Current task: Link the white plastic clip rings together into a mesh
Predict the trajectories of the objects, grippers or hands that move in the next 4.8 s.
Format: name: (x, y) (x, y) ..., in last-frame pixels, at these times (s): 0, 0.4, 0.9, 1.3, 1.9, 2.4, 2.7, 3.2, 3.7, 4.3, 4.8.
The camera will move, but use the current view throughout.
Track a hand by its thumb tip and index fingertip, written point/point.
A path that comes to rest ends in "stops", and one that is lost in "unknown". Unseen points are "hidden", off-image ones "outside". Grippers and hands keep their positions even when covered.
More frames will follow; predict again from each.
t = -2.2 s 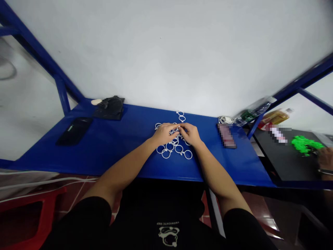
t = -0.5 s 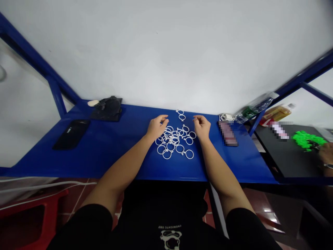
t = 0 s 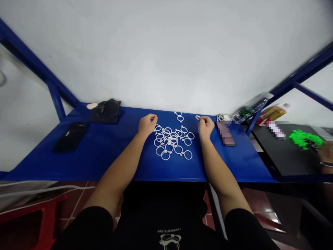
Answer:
white plastic clip ring: (198, 117) (194, 121) (201, 121) (192, 120) (189, 116) stops
white plastic clip ring: (158, 128) (158, 128) (161, 129) (161, 128) (164, 124) (171, 127) (172, 128) (172, 129) (174, 128) (191, 122) (198, 121)
left hand: (156, 117)/(157, 117) (159, 126)/(157, 124) (163, 127)/(160, 126) (162, 127)/(160, 129) (162, 120)/(162, 121) (169, 125)/(170, 125) (170, 128)/(170, 127) (170, 130)/(172, 129) (171, 128)/(175, 128) (169, 129)/(169, 127) (169, 130)/(168, 130)
right hand: (202, 120)/(198, 118) (194, 122)/(191, 116) (203, 115)/(202, 114) (198, 120)/(197, 117) (188, 123)/(186, 122) (175, 132)/(174, 125) (177, 130)/(172, 124) (175, 132)/(170, 128) (179, 131)/(170, 127) (191, 123)/(188, 116) (198, 123)/(196, 115)

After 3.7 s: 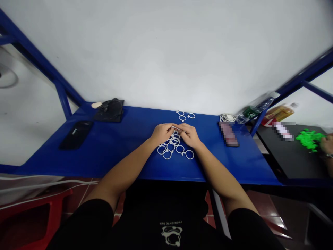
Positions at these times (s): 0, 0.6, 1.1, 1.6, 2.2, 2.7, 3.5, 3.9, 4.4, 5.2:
white plastic clip ring: (175, 127) (192, 122) (200, 121) (197, 122) (187, 119) stops
white plastic clip ring: hidden (171, 130) (171, 130) (171, 130) (172, 126) (173, 127) (182, 129) (180, 129) (178, 133) (178, 133)
left hand: (173, 127)/(177, 127) (171, 128)/(171, 126) (170, 129)/(170, 129) (170, 127)/(171, 129) (170, 124)/(171, 125) (170, 123)/(172, 124) (177, 133)/(178, 131) (175, 134)/(176, 133) (175, 137)/(171, 139) (174, 137)/(173, 139)
right hand: (180, 130)/(172, 126) (193, 122)/(190, 115) (200, 122)/(198, 114) (196, 124)/(196, 115) (194, 120)/(193, 121) (177, 130)/(176, 123) (181, 125)/(180, 123) (182, 127)/(178, 124) (177, 131)/(175, 125) (176, 132)/(173, 127)

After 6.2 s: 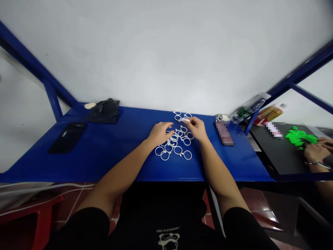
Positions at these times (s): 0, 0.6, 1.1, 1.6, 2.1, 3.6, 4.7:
white plastic clip ring: (186, 120) (194, 122) stops
white plastic clip ring: hidden hidden (176, 133) (175, 128) (176, 129) (181, 121) (173, 120)
left hand: (172, 131)/(174, 125) (174, 136)/(172, 137) (175, 135)/(173, 135) (173, 129)/(175, 126) (173, 130)/(174, 132) (178, 138)/(179, 135) (176, 138)/(176, 134)
right hand: (185, 121)/(186, 123) (191, 123)/(191, 119) (180, 131)/(179, 125) (177, 131)/(174, 121) (176, 130)/(173, 129) (183, 125)/(180, 117) (179, 131)/(175, 130)

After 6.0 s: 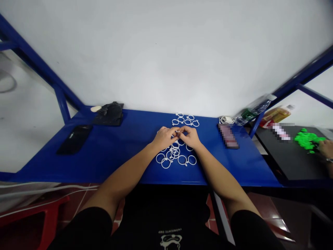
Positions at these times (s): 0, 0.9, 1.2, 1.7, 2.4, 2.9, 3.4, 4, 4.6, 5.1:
white plastic clip ring: (178, 131) (176, 129) (175, 129) (175, 120) stops
white plastic clip ring: hidden hidden hidden (166, 132) (168, 132) (170, 133) (173, 128) (173, 131) (179, 128) (175, 124)
left hand: (178, 136)/(180, 129) (175, 132)/(176, 124) (167, 129)/(165, 129) (168, 133)/(165, 131) (169, 133)/(168, 132) (167, 131)/(167, 128) (171, 127)/(172, 126) (168, 129)/(173, 130) (170, 131)/(173, 127) (174, 142)/(174, 138)
right hand: (180, 133)/(179, 133) (182, 131)/(176, 130) (178, 131)/(175, 126) (175, 134)/(174, 124) (176, 134)/(173, 130) (173, 137)/(173, 135) (175, 134)/(173, 135) (172, 136)/(169, 137) (179, 133)/(176, 130) (177, 135)/(174, 130)

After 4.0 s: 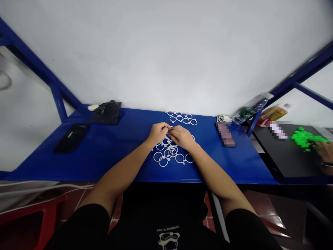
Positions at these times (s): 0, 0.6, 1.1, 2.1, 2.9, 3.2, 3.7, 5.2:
white plastic clip ring: (170, 129) (177, 127) (173, 122) stops
white plastic clip ring: hidden hidden (171, 136) (173, 128) (173, 131) stops
left hand: (165, 127)/(170, 129) (168, 129)/(170, 126) (172, 140)/(172, 136) (171, 127)/(174, 125) (173, 134)/(173, 135) (171, 133)/(174, 134) stops
right hand: (169, 134)/(167, 135) (176, 131)/(174, 128) (174, 134)/(172, 129) (172, 134)/(173, 132) (172, 133)/(174, 132) (172, 134)/(175, 133) (173, 133)/(175, 133) (174, 131)/(176, 133)

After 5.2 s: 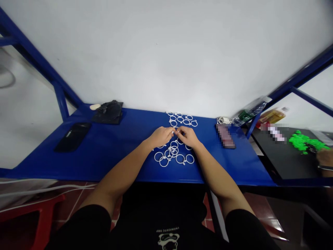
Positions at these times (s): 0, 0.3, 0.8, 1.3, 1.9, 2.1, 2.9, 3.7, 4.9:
white plastic clip ring: (175, 131) (176, 131) (177, 132) (178, 132) (178, 132) (177, 132) (177, 132) (178, 130) (182, 128)
left hand: (172, 133)/(176, 133) (170, 134)/(176, 134) (172, 135)/(177, 136) (172, 135)/(177, 137) (174, 135)/(178, 136) (173, 133)/(177, 133) (175, 133)/(178, 130) (175, 136)/(181, 135) (178, 144)/(177, 140)
right hand: (175, 132)/(177, 134) (175, 133)/(177, 135) (176, 134)/(180, 136) (177, 134)/(183, 138) (177, 134)/(183, 138) (175, 134)/(177, 133) (176, 135)/(176, 134) (178, 138)/(179, 138) (182, 129)/(181, 125)

